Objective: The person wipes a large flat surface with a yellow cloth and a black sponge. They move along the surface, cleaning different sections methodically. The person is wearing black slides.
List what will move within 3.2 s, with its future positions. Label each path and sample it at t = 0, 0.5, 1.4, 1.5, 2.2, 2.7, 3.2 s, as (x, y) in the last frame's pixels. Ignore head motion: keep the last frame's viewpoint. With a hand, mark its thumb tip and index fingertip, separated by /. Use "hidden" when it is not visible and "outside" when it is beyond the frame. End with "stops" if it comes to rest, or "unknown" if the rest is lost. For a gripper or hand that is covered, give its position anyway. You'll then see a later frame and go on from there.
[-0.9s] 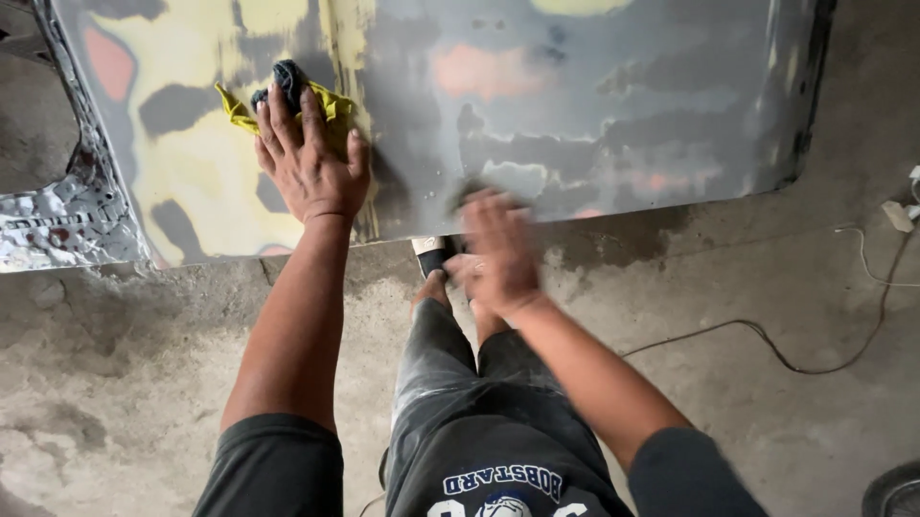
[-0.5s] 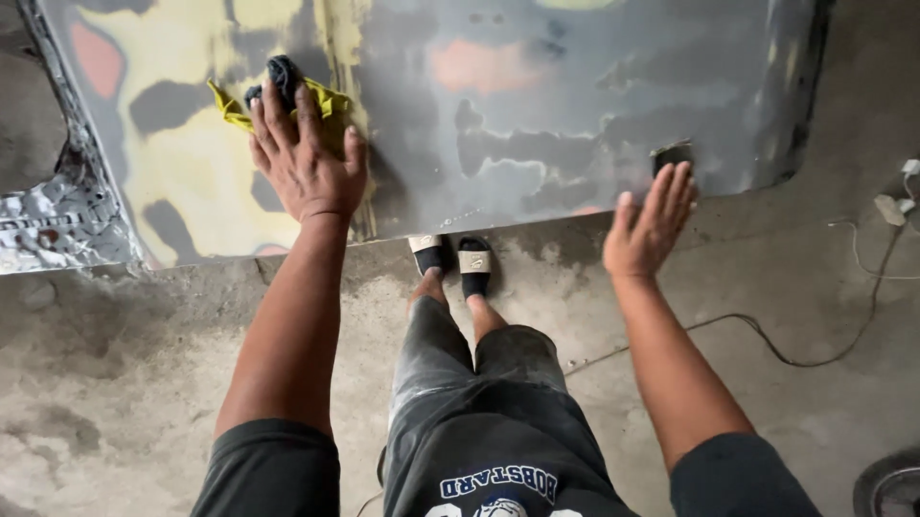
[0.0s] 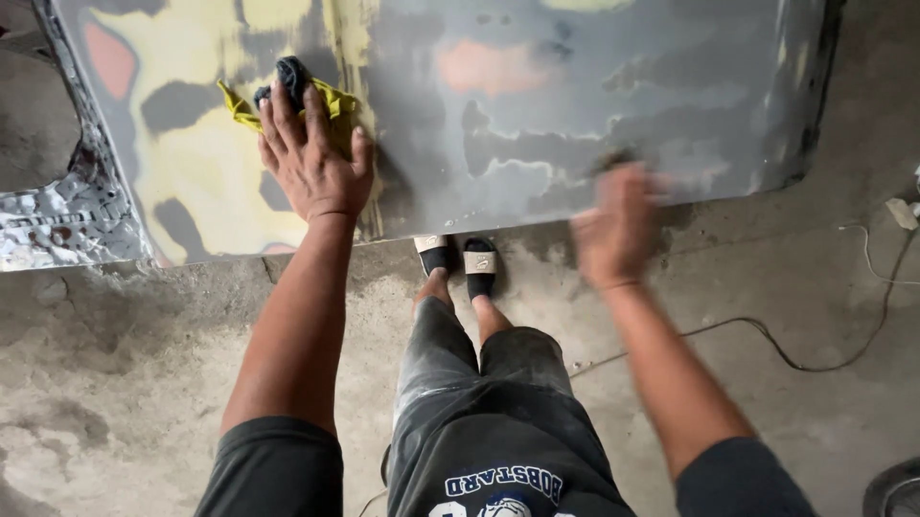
yellow and dark gray cloth bundle: (290, 99) (285, 98) (287, 102) (289, 100) (512, 106) (404, 48) (637, 127)
black sanding sponge: (618, 167) (444, 181) (640, 129) (520, 133) (608, 119) (535, 157) (733, 93)
left hand: (351, 132)/(304, 84) (353, 133)/(304, 84) (355, 135)/(303, 87) (355, 137)/(306, 87) (551, 143)/(541, 82) (433, 89)/(418, 37) (657, 177)/(673, 136)
right hand: (579, 207)/(585, 192) (435, 242)/(444, 187) (577, 159)/(634, 127) (486, 189)/(519, 139) (583, 165)/(606, 126) (525, 208)/(539, 155) (695, 147)/(725, 102)

